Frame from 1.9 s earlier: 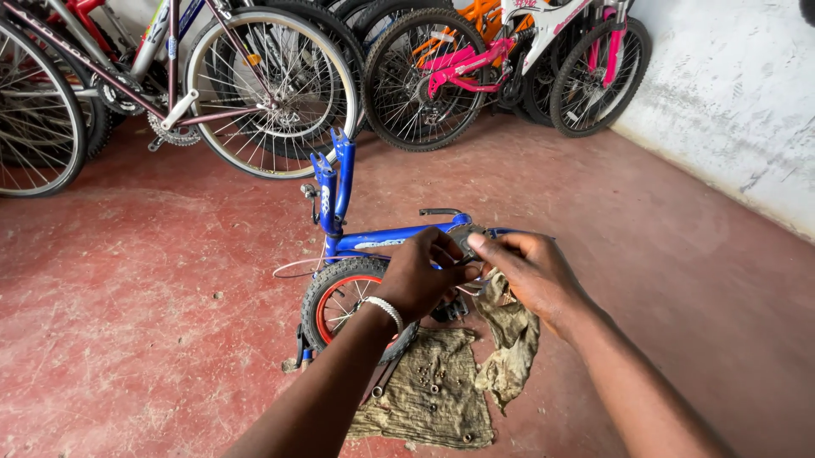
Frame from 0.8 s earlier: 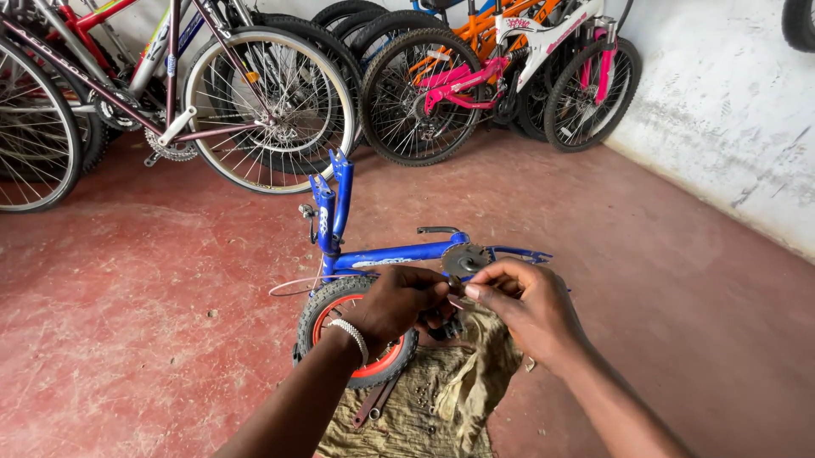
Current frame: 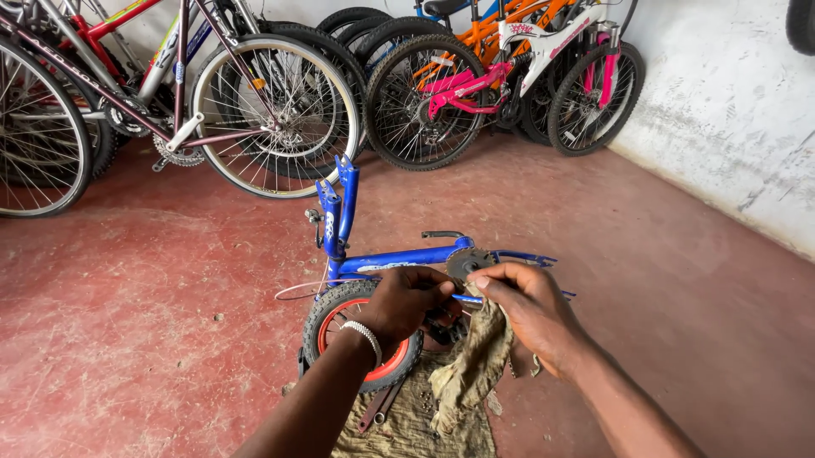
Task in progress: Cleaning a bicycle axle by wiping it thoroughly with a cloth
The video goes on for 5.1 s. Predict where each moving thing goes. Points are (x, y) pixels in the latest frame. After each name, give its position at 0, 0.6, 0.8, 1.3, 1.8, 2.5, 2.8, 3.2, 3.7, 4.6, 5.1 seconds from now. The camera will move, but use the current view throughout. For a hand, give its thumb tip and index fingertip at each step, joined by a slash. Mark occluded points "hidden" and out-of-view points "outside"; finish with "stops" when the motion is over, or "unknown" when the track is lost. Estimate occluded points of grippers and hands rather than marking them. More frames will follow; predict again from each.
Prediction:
dirty beige wiping rag: (474, 361) (485, 362) (476, 371) (463, 384) (460, 377) (477, 381) (478, 367) (474, 383) (488, 377) (486, 378) (478, 389)
dark metal bicycle axle: (456, 289) (457, 300) (457, 307) hidden hidden (459, 304) (459, 299) hidden hidden hidden hidden
left hand: (457, 290)/(458, 290) (460, 294)/(463, 302) (464, 308)/(469, 318) (452, 318)/(442, 338) (457, 307)/(461, 315) (465, 317)/(465, 327) (463, 308)/(466, 311) (467, 306)/(476, 297) (472, 303)/(487, 297) (469, 311)/(473, 318) (484, 317)/(495, 316)
right hand: (474, 276)/(468, 273) (468, 299)/(466, 288) (462, 311)/(461, 296) (461, 316)/(460, 306) (469, 307)/(475, 297) (462, 304)/(462, 291) (466, 307)/(468, 292) (468, 296)/(477, 288) (493, 299)/(483, 294) (481, 307)/(485, 297) (482, 294)/(491, 296)

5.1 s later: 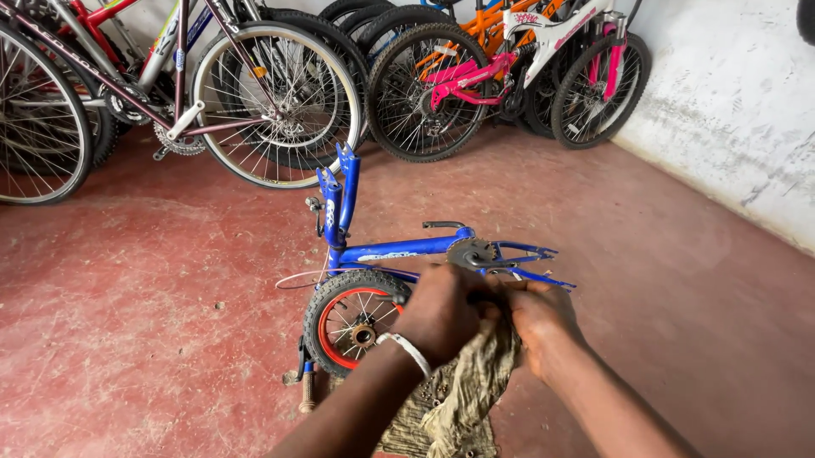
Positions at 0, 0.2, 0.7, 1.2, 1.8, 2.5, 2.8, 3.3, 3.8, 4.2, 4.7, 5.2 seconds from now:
dirty beige wiping rag: (476, 379) (480, 365) (482, 338) (481, 336) (482, 342) (463, 351) (494, 341) (471, 343) (458, 365) (462, 353) (457, 364) (452, 375)
dark metal bicycle axle: hidden (506, 278) (461, 276) (462, 271) (459, 275) (442, 306) (458, 275) (457, 277) (459, 274) (460, 272) hidden hidden
left hand: (483, 307)/(494, 307) (510, 293)/(509, 276) (475, 278)/(470, 275) (473, 274)/(462, 272) (473, 268)/(472, 268) (467, 263)/(457, 260) (464, 268)/(477, 269) (462, 277)/(471, 275) (463, 284)/(473, 286) (460, 277)/(472, 278) (452, 300)/(466, 297) (457, 308)/(471, 305)
right hand: (481, 284)/(490, 286) (500, 281)/(499, 279) (493, 274)/(495, 263) (495, 269)/(492, 236) (486, 265)/(482, 276) (474, 277)/(477, 277) (491, 265)/(484, 256) (468, 270)/(472, 260) (477, 269)/(482, 268) (472, 272)/(471, 262) (461, 281)/(461, 269) (464, 266)/(471, 274)

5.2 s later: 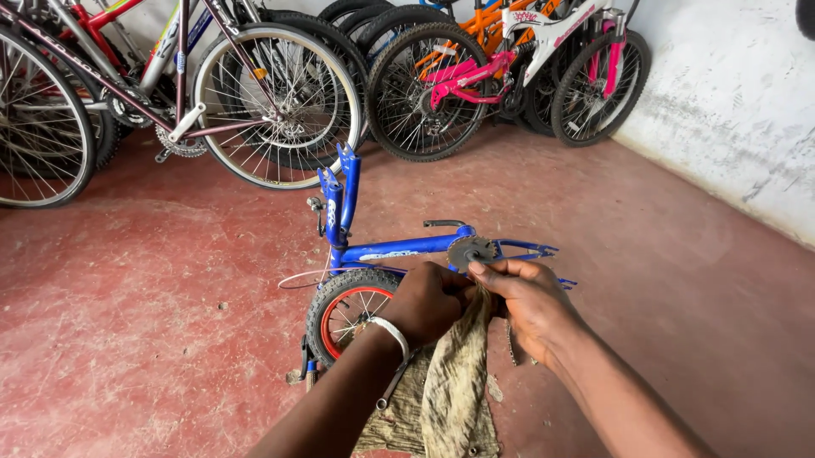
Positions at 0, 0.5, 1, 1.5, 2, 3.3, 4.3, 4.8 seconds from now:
dirty beige wiping rag: (456, 371) (476, 352) (531, 357) (487, 331) (500, 376) (465, 351) (495, 322) (459, 349)
left hand: (460, 305)/(474, 302) (474, 296)/(485, 289) (463, 282)/(478, 277) (477, 283)/(473, 280) (464, 286)/(466, 283) (479, 283)/(476, 279) (468, 278)/(473, 274) (471, 276)/(472, 275)
right hand: (467, 264)/(474, 271) (496, 255)/(504, 259) (509, 254)/(495, 246) (489, 266)/(483, 258) (475, 282)/(469, 277) (469, 268)/(471, 266) (485, 257)/(480, 249) (478, 259)/(474, 250)

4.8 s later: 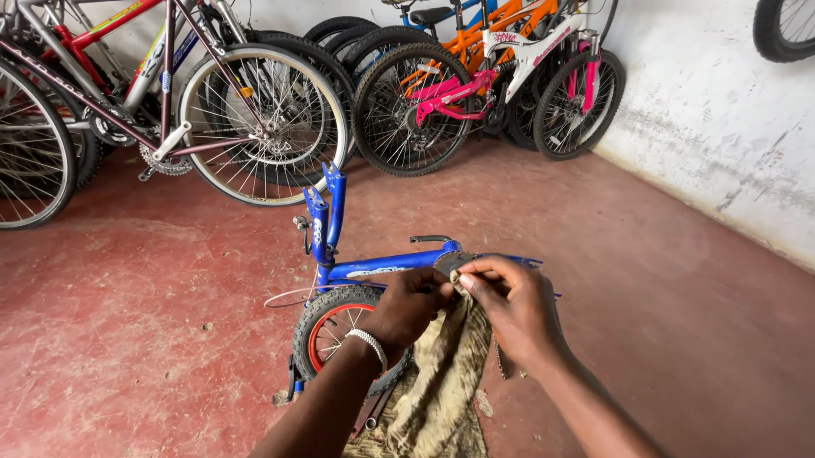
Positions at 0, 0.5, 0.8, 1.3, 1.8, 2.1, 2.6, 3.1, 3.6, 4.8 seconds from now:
dirty beige wiping rag: (446, 366) (471, 362) (434, 341) (483, 352) (436, 361) (451, 371) (430, 347) (448, 377) (422, 360) (459, 369)
dark metal bicycle axle: (448, 290) (443, 303) (390, 267) (444, 286) hidden hidden hidden hidden hidden (415, 351)
left hand: (457, 293)/(458, 291) (459, 285)/(458, 298) (414, 259)/(416, 267) (445, 280)/(460, 289) (455, 296)/(446, 319) (446, 308)/(458, 307) (440, 310)/(450, 305) (437, 320)/(448, 316) (427, 307)/(439, 305) (449, 285)/(458, 285)
right hand: (462, 276)/(458, 268) (474, 280)/(475, 275) (446, 340)/(446, 344) (496, 278)/(490, 282) (468, 295)/(448, 294) (466, 287)/(463, 289) (456, 293)/(455, 285) (454, 304)/(454, 300) (451, 300)/(450, 299) (462, 296)/(458, 295)

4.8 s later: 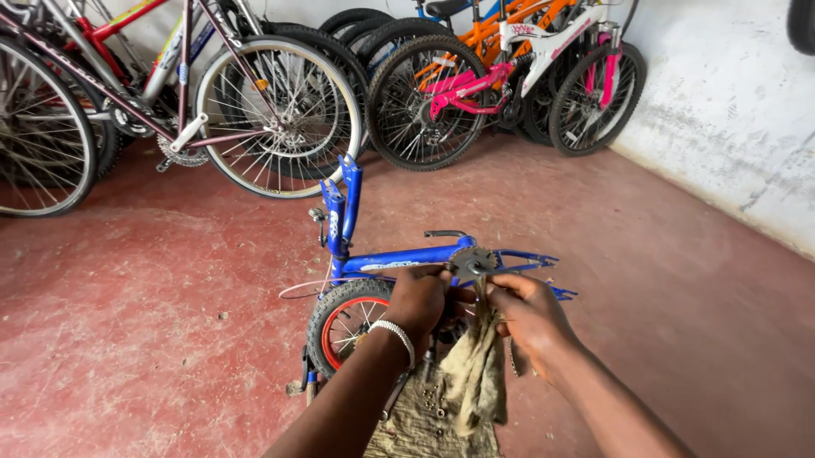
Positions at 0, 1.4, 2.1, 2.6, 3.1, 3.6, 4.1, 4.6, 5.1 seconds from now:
dirty beige wiping rag: (475, 363) (479, 351) (466, 380) (485, 303) (467, 379) (479, 374) (506, 359) (492, 354) (513, 338)
dark metal bicycle axle: (432, 343) (477, 351) (482, 342) (474, 331) (469, 339) (484, 335) (475, 327) (473, 328) (478, 333)
left hand: (467, 278)/(476, 278) (468, 263)/(479, 264) (469, 269)/(485, 264) (455, 260)/(458, 267) (462, 256)/(463, 270) (461, 242)/(475, 267) (457, 231)/(471, 263) (454, 238)/(477, 261) (459, 236)/(466, 273)
right hand: (480, 289)/(475, 288) (466, 269)/(469, 275) (480, 275)/(480, 282) (483, 262)/(481, 264) (464, 274)/(458, 273) (488, 272)/(486, 272) (518, 261)/(514, 270) (491, 269)/(471, 272) (504, 265)/(491, 267)

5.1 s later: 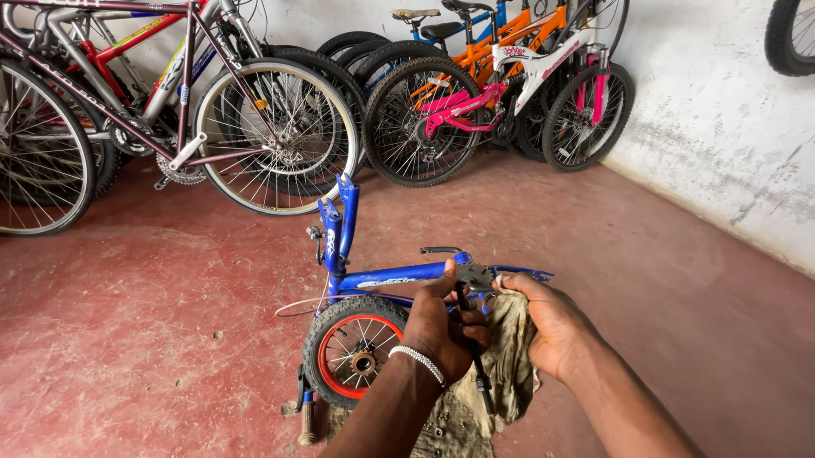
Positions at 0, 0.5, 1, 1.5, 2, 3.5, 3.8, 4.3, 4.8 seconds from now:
dirty beige wiping rag: (509, 356) (532, 379) (499, 387) (479, 404) (470, 406) (462, 400) (484, 397) (474, 398) (470, 396)
left hand: (454, 255)/(462, 292) (442, 261)/(448, 302) (454, 270)/(469, 290) (467, 278)/(470, 292) (470, 275)/(473, 287) (462, 270)/(472, 286) (465, 276)/(471, 283) (463, 279)/(475, 286) (458, 286)/(457, 294)
right hand: (499, 283)/(487, 285) (519, 282)/(533, 284) (463, 291)/(462, 308) (465, 297)/(471, 312) (477, 286)/(473, 300) (474, 294)/(478, 277) (469, 293)/(472, 295) (466, 296)/(475, 283) (462, 293)/(462, 290)

